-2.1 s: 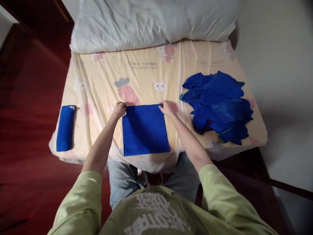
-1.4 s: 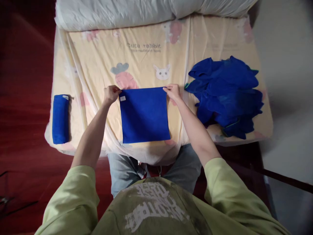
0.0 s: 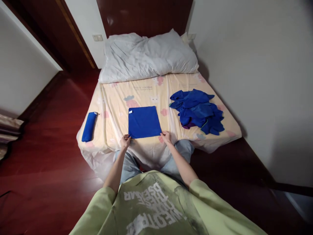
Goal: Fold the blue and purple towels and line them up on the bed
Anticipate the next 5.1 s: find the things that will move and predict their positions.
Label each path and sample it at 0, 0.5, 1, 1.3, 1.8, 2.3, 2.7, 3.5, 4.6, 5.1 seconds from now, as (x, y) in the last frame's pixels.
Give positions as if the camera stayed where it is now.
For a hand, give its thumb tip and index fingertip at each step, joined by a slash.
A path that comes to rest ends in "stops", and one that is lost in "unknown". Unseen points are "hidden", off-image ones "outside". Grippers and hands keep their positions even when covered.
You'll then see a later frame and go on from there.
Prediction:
left hand: (130, 137)/(129, 136) (128, 140)/(129, 139) (128, 145)/(130, 142) (128, 144)/(131, 142) (127, 142)/(131, 141) (128, 143)/(131, 142) (132, 146)/(137, 142) (128, 142)/(132, 140) (128, 135)/(129, 137) (129, 136)/(129, 139)
right hand: (160, 132)/(161, 132) (162, 135)/(161, 134) (162, 141)/(160, 138) (162, 142)/(157, 139) (163, 140)/(158, 138) (165, 141)/(160, 139) (164, 142)/(160, 139) (165, 141)/(160, 138) (161, 131)/(161, 133) (161, 132)/(161, 133)

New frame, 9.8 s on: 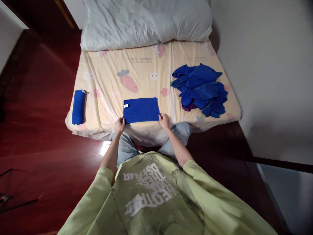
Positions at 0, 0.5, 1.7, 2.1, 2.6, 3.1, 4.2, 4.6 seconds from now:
left hand: (124, 118)/(124, 120) (125, 119)/(124, 119) (128, 123)/(128, 118) (125, 123)/(127, 117) (124, 120)/(124, 118) stops

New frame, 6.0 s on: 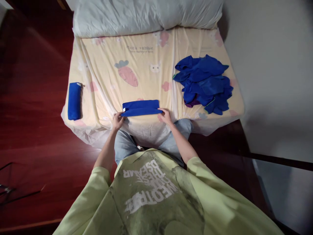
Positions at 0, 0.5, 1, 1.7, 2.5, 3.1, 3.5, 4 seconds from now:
blue towel: (141, 108) (141, 111) (140, 110) (141, 110) (140, 108) (100, 105) (87, 106) (84, 105)
left hand: (124, 116)/(124, 113) (122, 112)/(123, 113) (123, 110)/(123, 113) (125, 113)/(127, 111) (122, 114)/(125, 111) (92, 126)/(94, 122) (84, 124)/(86, 119) (85, 125)/(85, 119)
right hand: (160, 113)/(157, 110) (160, 107)/(159, 112) (157, 104)/(158, 109) (158, 110)/(154, 108) (156, 105)/(154, 104) (104, 84)/(103, 86) (82, 87)/(83, 90) (90, 91)/(84, 90)

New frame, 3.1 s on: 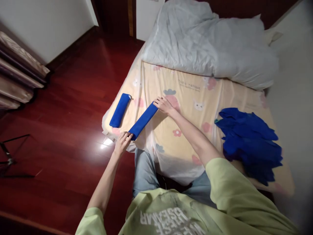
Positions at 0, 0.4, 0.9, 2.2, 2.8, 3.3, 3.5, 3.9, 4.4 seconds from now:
blue towel: (143, 121) (129, 115) (127, 113) (125, 109) stops
blue towel: hidden hidden hidden (270, 147) (282, 148) outside outside outside outside
left hand: (131, 138)/(134, 135) (122, 132)/(124, 128) (121, 133)/(124, 127) (169, 184)/(172, 186) (169, 181)/(174, 184) (168, 181)/(172, 182) (172, 180)/(176, 182) (213, 177)/(210, 170) (284, 140)/(306, 120)
right hand: (157, 104)/(153, 105) (133, 98)/(132, 100) (138, 103)/(133, 100) (258, 154)/(260, 150) (303, 151)/(304, 144) outside unknown

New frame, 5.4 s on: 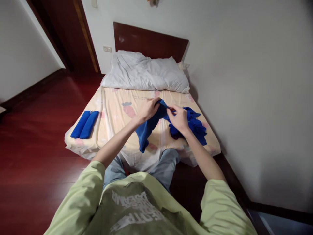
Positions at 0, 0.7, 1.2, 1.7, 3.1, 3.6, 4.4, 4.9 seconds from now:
blue towel: (149, 123) (146, 135) (155, 129) (169, 123) (143, 119) (140, 114) (136, 120) (135, 106)
left hand: (159, 103)/(161, 102) (153, 117)/(156, 115) (152, 121)/(155, 119) (139, 127)/(144, 122) (91, 101)/(94, 102) (79, 95)/(83, 94) (75, 96)/(75, 99) (82, 88)/(84, 87)
right hand: (166, 108)/(164, 107) (155, 123)/(155, 120) (170, 110)/(168, 113) (198, 98)/(195, 101) (196, 108)/(196, 109) (201, 107)/(201, 107) (188, 113)/(192, 112) (180, 103)/(180, 103)

